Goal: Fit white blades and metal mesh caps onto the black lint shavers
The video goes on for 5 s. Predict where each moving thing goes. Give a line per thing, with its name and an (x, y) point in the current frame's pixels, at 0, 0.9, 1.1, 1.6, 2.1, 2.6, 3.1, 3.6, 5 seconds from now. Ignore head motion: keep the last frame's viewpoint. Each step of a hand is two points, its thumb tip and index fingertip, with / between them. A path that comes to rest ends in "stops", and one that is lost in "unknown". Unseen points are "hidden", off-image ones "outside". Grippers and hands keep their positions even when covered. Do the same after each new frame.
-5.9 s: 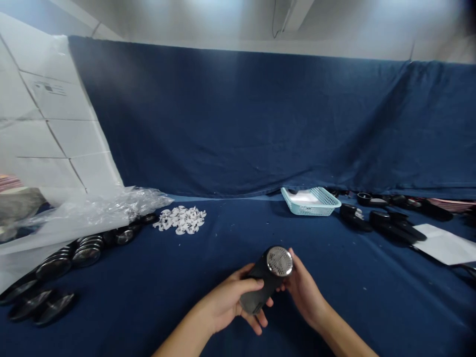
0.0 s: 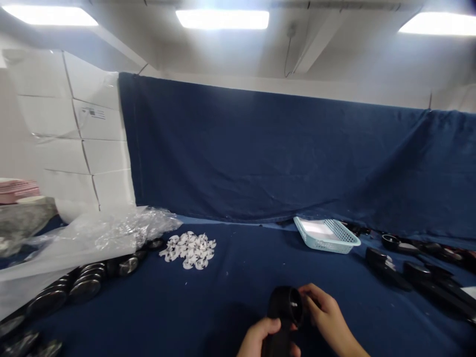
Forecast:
black lint shaver: (281, 322) (235, 300) (231, 326) (249, 329) (269, 333) outside outside outside outside
white three-wing blade: hidden hidden hidden hidden (255, 265) (312, 304) (310, 327) (307, 335) (305, 336)
left hand: (272, 309)/(293, 326) (224, 275)/(238, 283) (228, 283)/(234, 289) (237, 292)/(243, 298) (262, 298)/(283, 316) (281, 320)/(290, 336) (287, 345)/outside (288, 350)/outside outside/(301, 331)
right hand: (302, 293)/(296, 294) (183, 238)/(184, 239) (169, 248)/(175, 242) (189, 249)/(193, 244) (257, 265)/(259, 265) (321, 309)/(318, 302) (316, 319)/(313, 315) (311, 319)/(309, 319) (309, 324)/(305, 323)

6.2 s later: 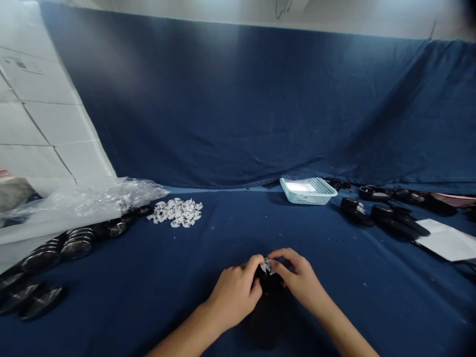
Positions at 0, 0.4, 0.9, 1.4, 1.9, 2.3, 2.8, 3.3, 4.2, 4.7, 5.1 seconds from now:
black lint shaver: (266, 307) (265, 307) (265, 307) (266, 307) (270, 303) (271, 302) (264, 283) (269, 284) stops
left hand: (255, 281)/(265, 264) (255, 280)/(267, 263) (255, 280)/(269, 260) (256, 281)/(269, 262) (252, 284)/(264, 257) (265, 290)/(266, 255) (254, 270)/(253, 243) (254, 273)/(261, 263) stops
right hand: (272, 260)/(268, 260) (275, 256)/(272, 263) (275, 259)/(271, 267) (277, 260)/(274, 268) (282, 258)/(276, 258) (282, 253)/(275, 255) (277, 245)/(255, 246) (278, 250)/(259, 249) (277, 250)/(256, 251) stops

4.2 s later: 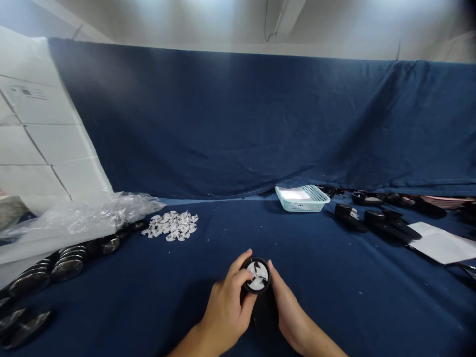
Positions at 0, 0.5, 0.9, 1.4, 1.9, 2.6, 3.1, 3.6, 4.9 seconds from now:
black lint shaver: (263, 299) (263, 299) (262, 298) (263, 298) (268, 288) (264, 293) (263, 290) (263, 291) (264, 277)
white three-wing blade: (257, 276) (257, 275) (256, 276) (256, 274) (265, 262) (260, 265) (258, 262) (259, 263) (265, 248)
round metal mesh cap: (110, 245) (110, 245) (110, 245) (110, 245) (110, 245) (110, 245) (161, 248) (214, 252) (240, 234)
left hand: (248, 288)/(253, 278) (248, 288)/(253, 277) (249, 288)/(253, 278) (250, 289)/(251, 270) (217, 246)/(211, 234) (146, 250)/(145, 243) (121, 256)/(122, 250) (214, 253)/(212, 247) (248, 243)/(244, 227)
right hand: (270, 261)/(251, 264) (270, 261)/(251, 264) (269, 262)/(251, 265) (269, 260)/(248, 266) (275, 256)/(255, 278) (271, 261)/(255, 282) (270, 256)/(253, 281) (270, 256)/(252, 279) (277, 250)/(253, 267)

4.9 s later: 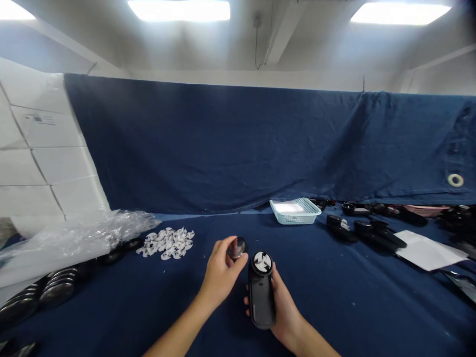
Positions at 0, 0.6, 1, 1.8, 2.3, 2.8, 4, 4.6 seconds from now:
black lint shaver: (261, 292) (263, 293) (262, 292) (265, 294) (263, 291) (266, 287) (269, 275) (279, 287)
round metal mesh cap: (237, 248) (253, 259) (261, 262) (263, 267) (260, 262) (262, 258) (254, 268) (263, 263)
left hand: (245, 257)/(241, 241) (252, 273)/(264, 244) (256, 278)/(272, 246) (257, 280)/(269, 250) (260, 278)/(270, 247) (268, 274)/(266, 242) (261, 243)/(254, 282) (273, 274)/(271, 249)
right hand: (273, 263)/(251, 282) (274, 262)/(253, 266) (276, 263)/(256, 263) (275, 265)/(257, 262) (277, 266)/(262, 260) (281, 265)/(267, 255) (272, 295)/(286, 263) (281, 277)/(283, 261)

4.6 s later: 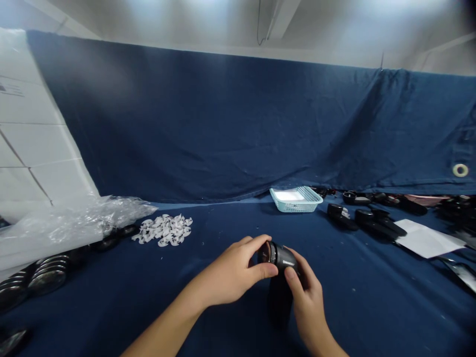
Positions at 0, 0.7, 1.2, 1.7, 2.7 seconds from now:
black lint shaver: (283, 278) (283, 296) (280, 297) (289, 292) (292, 318)
round metal mesh cap: (266, 254) (268, 261) (271, 261) (281, 253) (279, 286)
left hand: (278, 266)/(275, 239) (279, 292)/(289, 265) (296, 284)/(281, 233) (263, 251)/(262, 223) outside/(302, 254)
right hand: (284, 267)/(285, 251) (281, 256)/(263, 263) (287, 256)/(267, 257) (291, 252)/(266, 267) (285, 263)/(255, 282)

